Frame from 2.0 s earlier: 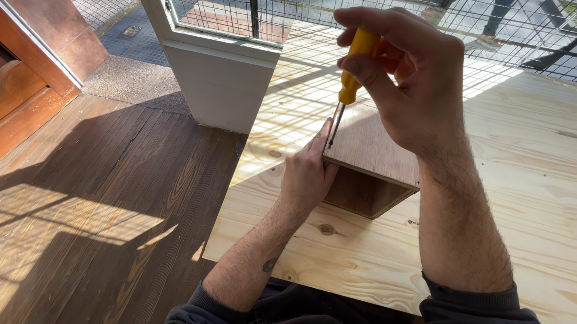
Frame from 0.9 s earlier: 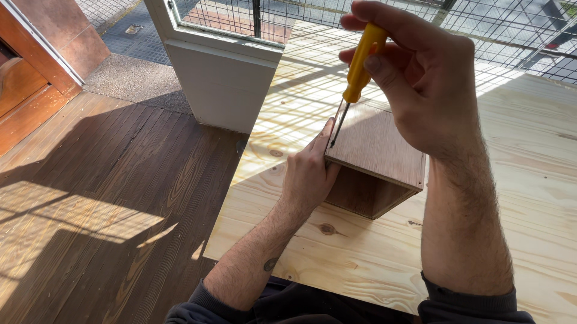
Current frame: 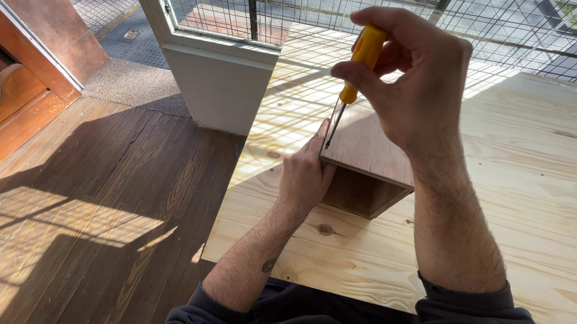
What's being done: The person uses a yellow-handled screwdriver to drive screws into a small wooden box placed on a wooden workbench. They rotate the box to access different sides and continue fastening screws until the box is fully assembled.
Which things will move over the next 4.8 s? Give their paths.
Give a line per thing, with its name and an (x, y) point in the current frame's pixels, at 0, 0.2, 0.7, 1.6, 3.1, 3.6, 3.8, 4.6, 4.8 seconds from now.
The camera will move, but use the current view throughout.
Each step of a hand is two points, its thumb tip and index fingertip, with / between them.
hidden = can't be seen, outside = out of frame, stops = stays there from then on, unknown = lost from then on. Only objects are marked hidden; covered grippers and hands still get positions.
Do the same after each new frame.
yellow-handled screwdriver: (355, 74) (355, 73) (345, 74) (359, 79) (415, 84) (411, 75) (401, 69) (417, 79) (422, 82)
small wooden box: (368, 162) (366, 163) (363, 166) (371, 175) (385, 153) stops
left hand: (334, 157)/(325, 119) (334, 157)/(325, 119) (331, 157)/(325, 120) (359, 95)/(374, 26) (437, 41)/(441, 60) (425, 7)/(428, 54) (419, 14)/(418, 39) (412, 28)/(413, 63) (440, 48)/(431, 78)
right hand: (327, 66)/(354, 21) (349, 57)/(351, 1) (331, 72)/outside (329, 81)/(415, 9) (396, 174)/(419, 140) (396, 176)/(425, 140) stops

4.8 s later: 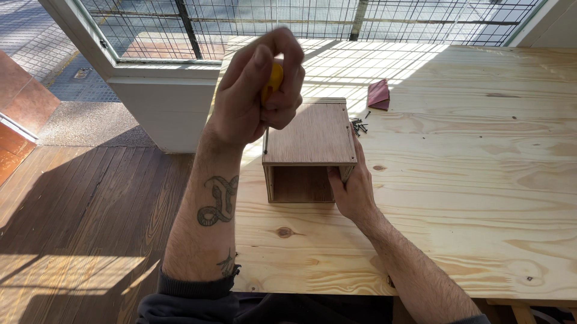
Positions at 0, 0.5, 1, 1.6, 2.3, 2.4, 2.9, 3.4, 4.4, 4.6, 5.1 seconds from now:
yellow-handled screwdriver: (272, 86) (260, 80) (263, 76) (267, 72) (251, 82) (249, 80) hidden hidden (263, 79) (262, 79) (258, 78)
left hand: (265, 53)/(288, 78) (235, 37)/(267, 80) (256, 34)/(272, 77) (255, 32)/(273, 64) (214, 30)/(251, 58) (222, 36)/(246, 65) (259, 56)/(268, 80) (249, 35)/(270, 63) (259, 30)/(275, 48) (252, 38)/(274, 67) (243, 33)/(269, 58)

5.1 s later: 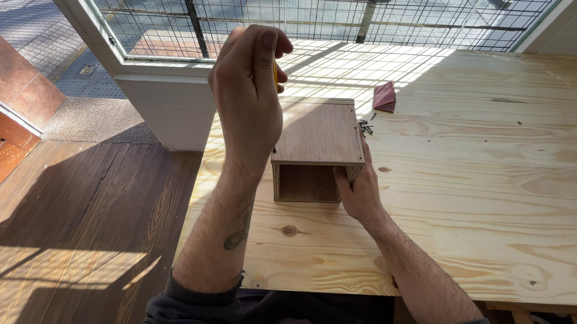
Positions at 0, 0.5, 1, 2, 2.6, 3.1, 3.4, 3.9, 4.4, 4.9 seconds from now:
yellow-handled screwdriver: (276, 76) (276, 99) (271, 236) (212, 150) (215, 150) (216, 151) (216, 155) (218, 156) (218, 156) (208, 145)
small dark screw: hidden hidden hidden (364, 132) (380, 120) (371, 147) (364, 147) (331, 121) (269, 127) (274, 124)
left hand: (264, 32)/(287, 57) (275, 57)/(289, 73) (255, 265)/(232, 254) (187, 143)/(190, 139) (191, 144)/(195, 140) (191, 139)/(197, 136) (193, 140)/(202, 133) (194, 139)/(204, 132) (195, 139)/(204, 133) (179, 132)/(176, 121)
right hand: (339, 167)/(357, 132) (339, 167)/(354, 132) (395, 148)/(395, 128) (365, 135)/(367, 134) (381, 125)/(380, 125) (374, 151)/(373, 147) (370, 149)/(368, 144) (336, 116)/(341, 109) (273, 123)/(271, 117) (307, 122)/(304, 94)

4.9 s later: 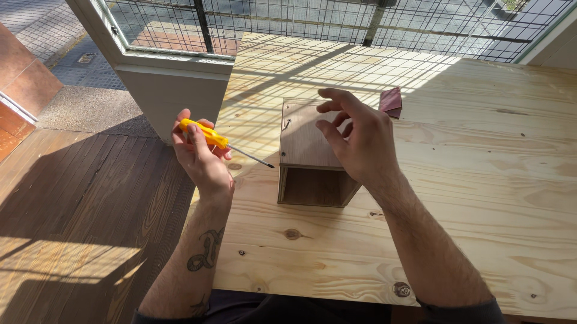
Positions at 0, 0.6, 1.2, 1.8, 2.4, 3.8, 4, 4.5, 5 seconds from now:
yellow-handled screwdriver: (217, 140) (271, 61) (278, 62) (290, 52) (290, 47) (305, 47) (317, 29) (297, 31) (295, 47)
left hand: (189, 126)/(186, 115) (279, 46)/(261, 5) (288, 55)/(273, 12) (306, 40)/(296, 2) (314, 22)/(284, 23) (339, 42)/outside (308, 37)/(340, 6) (297, 30)/(314, 9) (290, 28)/(306, 3)
right hand: (321, 122)/(321, 93) (349, 173)/(360, 145) (352, 173)/(361, 145) (351, 174)/(361, 145) (350, 172)/(361, 144) stops

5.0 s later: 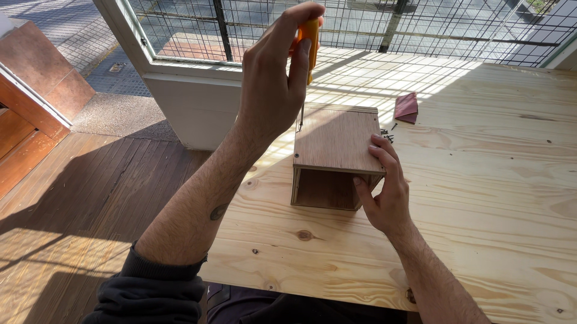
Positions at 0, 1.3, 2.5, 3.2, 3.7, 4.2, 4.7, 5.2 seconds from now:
left hand: (303, 38)/(318, 15) (326, 42)/(327, 15) (310, 36)/(320, 27) (339, 42)/(327, 22) (330, 47)/(332, 8) (320, 44)/outside (327, 41)/outside (324, 47)/(324, 11)

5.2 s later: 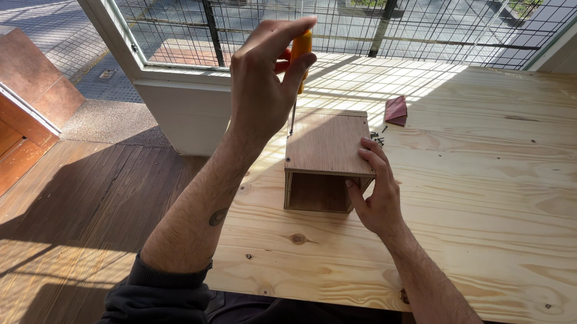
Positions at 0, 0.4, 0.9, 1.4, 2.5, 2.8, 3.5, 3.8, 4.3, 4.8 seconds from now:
yellow-handled screwdriver: (300, 67) (294, 67) (295, 67) (294, 65) (300, 79) (301, 83) (311, 66) (297, 97) hidden hidden
left hand: (313, 53)/(311, 19) (322, 51)/(308, 33) (324, 55)/(309, 40) (330, 60)/(308, 34) (314, 14)/(317, 46) (328, 21)/(316, 45) (322, 11)/(325, 47) (312, 6)/(309, 56) (312, 16)/(311, 55) (329, 16)/(330, 56)

